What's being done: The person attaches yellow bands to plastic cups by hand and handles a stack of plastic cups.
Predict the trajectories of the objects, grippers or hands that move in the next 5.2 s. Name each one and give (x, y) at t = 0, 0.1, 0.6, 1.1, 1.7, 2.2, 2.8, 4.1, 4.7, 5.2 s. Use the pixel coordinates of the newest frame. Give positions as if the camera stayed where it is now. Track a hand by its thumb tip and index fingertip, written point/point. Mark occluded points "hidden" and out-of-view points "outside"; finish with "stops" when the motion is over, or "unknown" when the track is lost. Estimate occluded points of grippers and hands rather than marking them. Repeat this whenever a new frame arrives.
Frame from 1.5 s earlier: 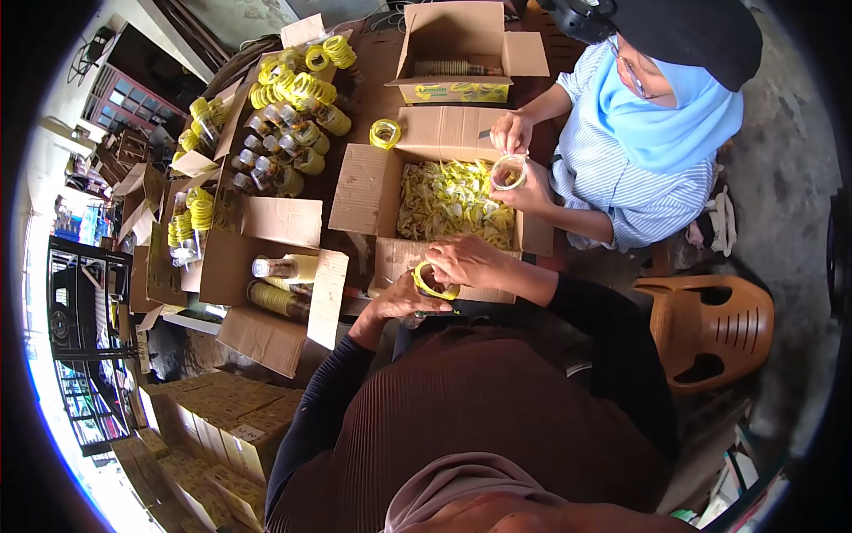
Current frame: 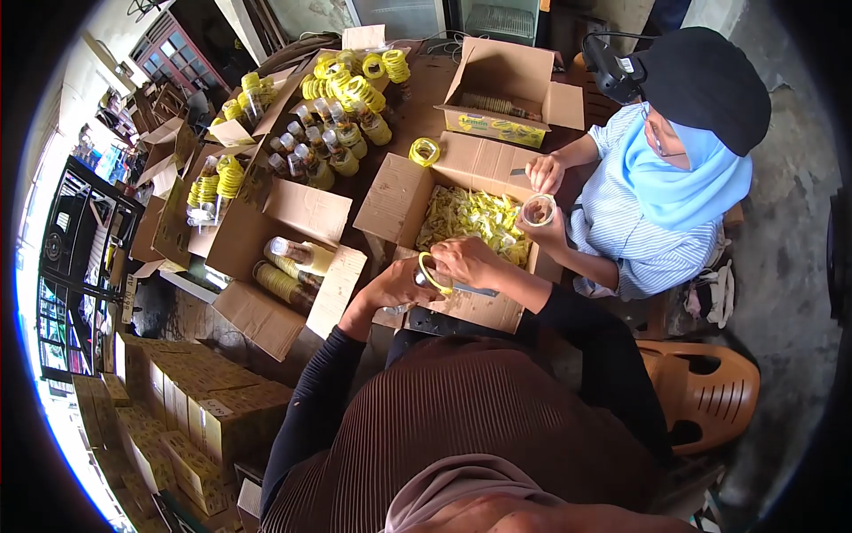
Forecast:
clear plastic cup with yellow rim: (431, 276) (434, 272) (455, 271) (454, 269) (438, 289) (434, 292) (401, 306) (378, 313) (415, 289) (549, 388)
left hand: (435, 296)/(436, 266) (442, 294)/(437, 266) (457, 277)/(445, 259) (452, 278)/(444, 257) (444, 316)/(436, 279) (445, 313)/(437, 289) (428, 321)/(406, 291) (372, 338)/(376, 289) (401, 299)/(395, 263) (438, 302)/(446, 287)
right hand: (437, 262)/(443, 255) (439, 259)/(447, 253) (456, 236)/(458, 246) (453, 237)/(454, 244) (426, 256)/(432, 253) (425, 254)/(428, 254) (479, 249)/(482, 223) (393, 341)/(404, 312) (423, 321)/(436, 298) (538, 404)/(549, 400)

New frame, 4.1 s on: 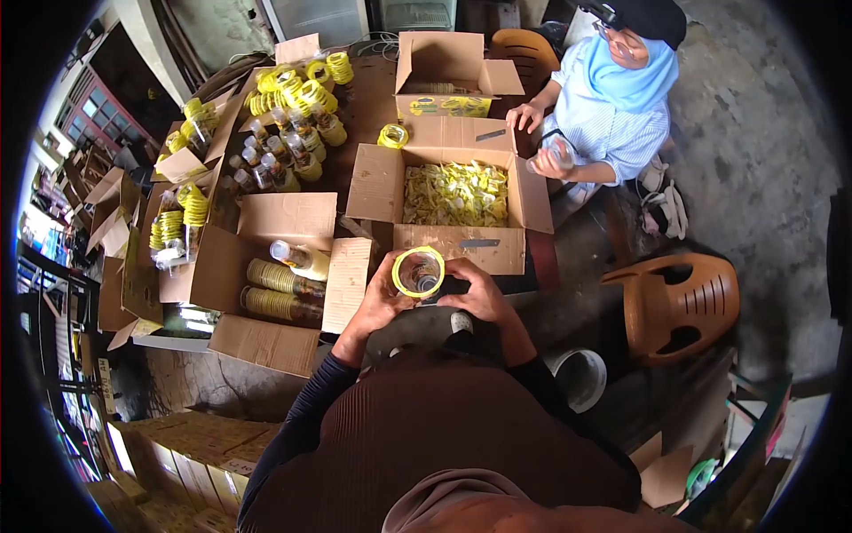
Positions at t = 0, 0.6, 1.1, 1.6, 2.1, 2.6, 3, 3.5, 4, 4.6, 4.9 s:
clear plastic cup with yellow rim: (418, 273) (443, 242) (568, 314) (600, 388) (596, 439) (561, 462) (546, 469) (550, 302) (445, 237) (434, 226) (430, 220)
flat metal cutter blade: (479, 243) (479, 243) (479, 243) (479, 243) (479, 243) (479, 243) (479, 243) (479, 243) (477, 237) (473, 231) (495, 227)
left hand: (423, 297)/(412, 248) (437, 252)/(424, 218) (464, 251)/(465, 237) (497, 266)/(505, 254) (464, 253)/(469, 241) (476, 259)/(483, 246) (476, 268)/(481, 255) (476, 272)/(476, 245) (447, 243)/(429, 216) (438, 240)/(434, 231) (434, 237)/(433, 229)
right hand: (439, 297)/(442, 266) (455, 274)/(459, 249) (566, 331)/(572, 326) (602, 391)/(609, 394) (609, 433)/(611, 435) (580, 441)/(580, 445) (559, 451)/(562, 458) (567, 312)/(566, 311) (472, 243)/(466, 236) (480, 230)/(482, 221) (489, 227)/(492, 221)

